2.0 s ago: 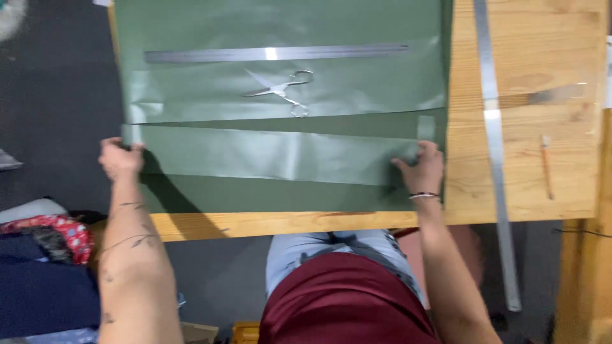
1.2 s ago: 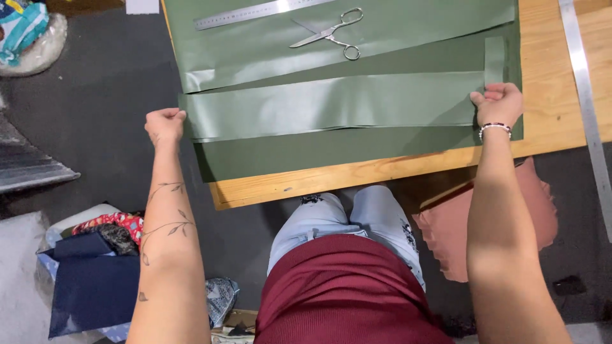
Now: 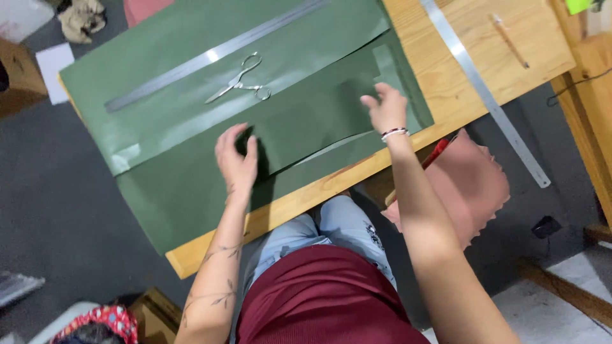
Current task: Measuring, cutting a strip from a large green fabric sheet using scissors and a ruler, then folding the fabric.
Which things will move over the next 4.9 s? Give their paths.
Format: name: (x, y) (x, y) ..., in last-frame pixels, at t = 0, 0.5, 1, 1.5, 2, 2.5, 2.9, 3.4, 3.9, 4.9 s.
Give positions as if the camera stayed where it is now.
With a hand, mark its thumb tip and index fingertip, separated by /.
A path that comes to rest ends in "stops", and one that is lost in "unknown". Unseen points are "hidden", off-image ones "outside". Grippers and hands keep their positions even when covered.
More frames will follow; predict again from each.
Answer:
long green fabric strip: (316, 129) (325, 131) (359, 129) (592, 202) outside outside stops
small green fabric scrap: (388, 72) (388, 72) (388, 72) (388, 72) (388, 72) (388, 72) (388, 72) (443, 81) outside hidden
shorter steel ruler: (215, 54) (215, 54) (215, 54) (215, 54) (215, 54) (215, 54) (215, 54) (215, 54) (215, 54) (230, 71)
left hand: (251, 138)/(245, 126) (281, 139)/(262, 139) (327, 124)/(320, 118) (611, 192)/(607, 179) outside (503, 190)/(510, 183) (369, 152)/(371, 145) (359, 134)/(361, 124) (376, 104)/(378, 102) (254, 77)/(242, 81)
right hand: (362, 97)/(376, 86) (369, 108)/(390, 94) (444, 138)/(450, 130) outside outside (592, 168)/(592, 166) (407, 122)/(424, 102) (452, 86)/(456, 83) outside (298, 48)/(292, 20)

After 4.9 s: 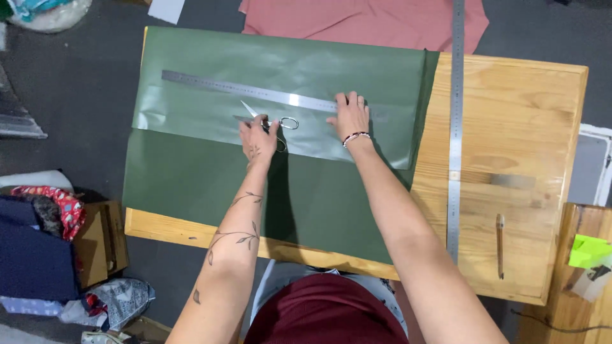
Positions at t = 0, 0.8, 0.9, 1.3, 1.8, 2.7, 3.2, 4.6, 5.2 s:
large green fabric sheet: (282, 143) (282, 143) (282, 143) (282, 143) (282, 143) (282, 143) (282, 143) (273, 139) (251, 196)
silver scissors: (267, 122) (358, 161) (391, 176) (433, 184) (436, 180) (437, 188) stops
shorter steel ruler: (275, 96) (384, 118) (433, 119) (463, 147) (461, 175) stops
clear plastic container lid: (593, 281) (593, 281) (593, 281) (593, 281) (601, 271) (561, 184) (509, 183) (519, 187) (519, 187)
left hand: (277, 123)/(266, 119) (363, 153)/(365, 150) (399, 169)/(399, 162) (446, 180)/(444, 172) (446, 184)/(438, 160) (508, 191)/(523, 179) (456, 197)/(467, 180) (126, 113)/(129, 117) (102, 222)/(105, 221)
right hand: (329, 123)/(338, 101) (413, 191)/(415, 177) (440, 214)/(448, 200) (462, 231)/(469, 226) (578, 267)/outside (535, 180)/(571, 181) (493, 185)/(513, 182) (408, 147)/(417, 156) (383, 253)/(396, 255)

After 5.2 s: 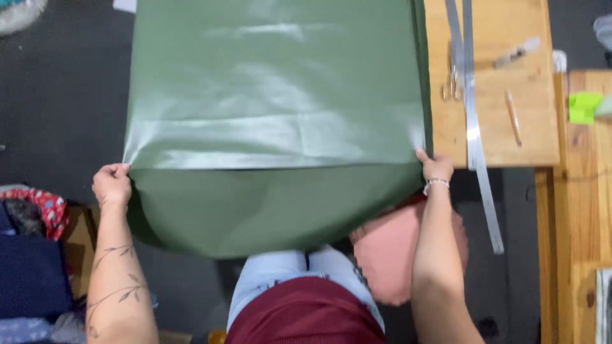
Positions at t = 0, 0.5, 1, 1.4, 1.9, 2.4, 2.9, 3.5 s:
large green fabric sheet: (277, 124) (283, 160) (287, 149) (283, 108) (274, 82) (278, 73) (274, 71) (217, 85)
left hand: (125, 166)/(127, 168) (135, 222)/(133, 224) (160, 256)/(159, 258) (130, 167)/(123, 167) (134, 95)/(135, 107) (146, 87)/(142, 90) (133, 82)/(136, 85) (17, 192)/(20, 186)
right hand: (417, 150)/(426, 155) (421, 207)/(426, 201) (406, 244)/(419, 246) (402, 175)/(404, 173) (408, 69)/(422, 73) (425, 63)/(429, 67) (400, 86)/(414, 93) (392, 96)/(391, 95)

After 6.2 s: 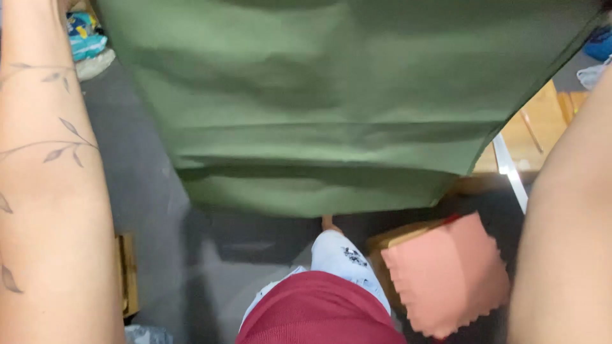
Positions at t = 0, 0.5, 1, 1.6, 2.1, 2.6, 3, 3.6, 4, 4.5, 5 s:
large green fabric sheet: hidden (341, 103) (337, 112) (354, 127) (364, 122) (365, 126) (364, 130) (357, 138) stops

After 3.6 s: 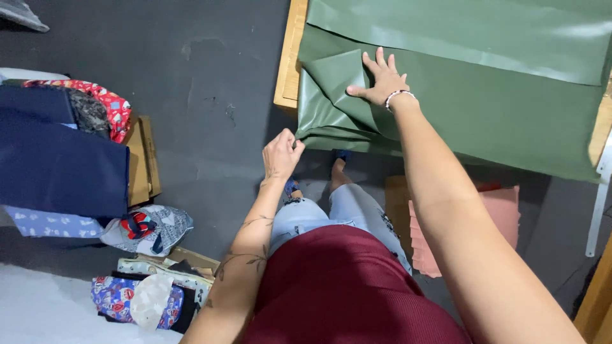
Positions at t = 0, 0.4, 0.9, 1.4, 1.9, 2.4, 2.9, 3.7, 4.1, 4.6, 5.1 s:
large green fabric sheet: (454, 81) (452, 87) (450, 84) (450, 81) (451, 73) (441, 71) (407, 49) (432, 80) (452, 36) outside (440, 3)
left hand: (296, 143)/(288, 147) (290, 145)/(288, 160) (291, 151)/(290, 151) (291, 152)/(295, 151) (273, 139)/(269, 135) (299, 113)/(294, 108) (284, 115)/(285, 111) (288, 138)/(286, 137) (337, 38)/(305, 48) outside (342, 5)/outside
right hand: (347, 91)/(364, 55) (347, 94)/(363, 55) (335, 97)/(360, 78) (334, 103)/(356, 97) (329, 129)/(327, 121) (334, 163)/(339, 152) (489, 158)/(472, 165) (566, 181)/(561, 176) outside outside outside

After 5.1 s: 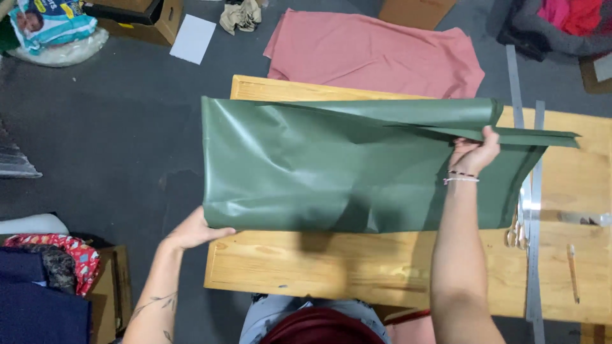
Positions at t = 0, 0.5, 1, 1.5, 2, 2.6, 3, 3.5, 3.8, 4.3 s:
large green fabric sheet: (354, 167) (351, 206) (351, 208) (351, 173) (349, 172) (352, 175) (351, 176) (321, 196) (294, 190) (361, 174)
left hand: (236, 234)/(238, 213) (233, 279)/(241, 261) (226, 286)/(238, 255) (233, 231)/(232, 238) (226, 219)/(224, 236) (230, 207)/(237, 213) (223, 215)/(221, 217) (189, 217)/(195, 220) (183, 202)/(197, 202) (440, 212)/(421, 216)
right hand: (487, 126)/(488, 135) (543, 167)/(539, 161) (543, 180)/(532, 181) (408, 103)/(415, 97) (360, 140)/(368, 120) (313, 189)/(321, 169) (290, 249)/(299, 220) (306, 153)/(314, 123) (314, 145)/(316, 117) (381, 175)/(380, 160)

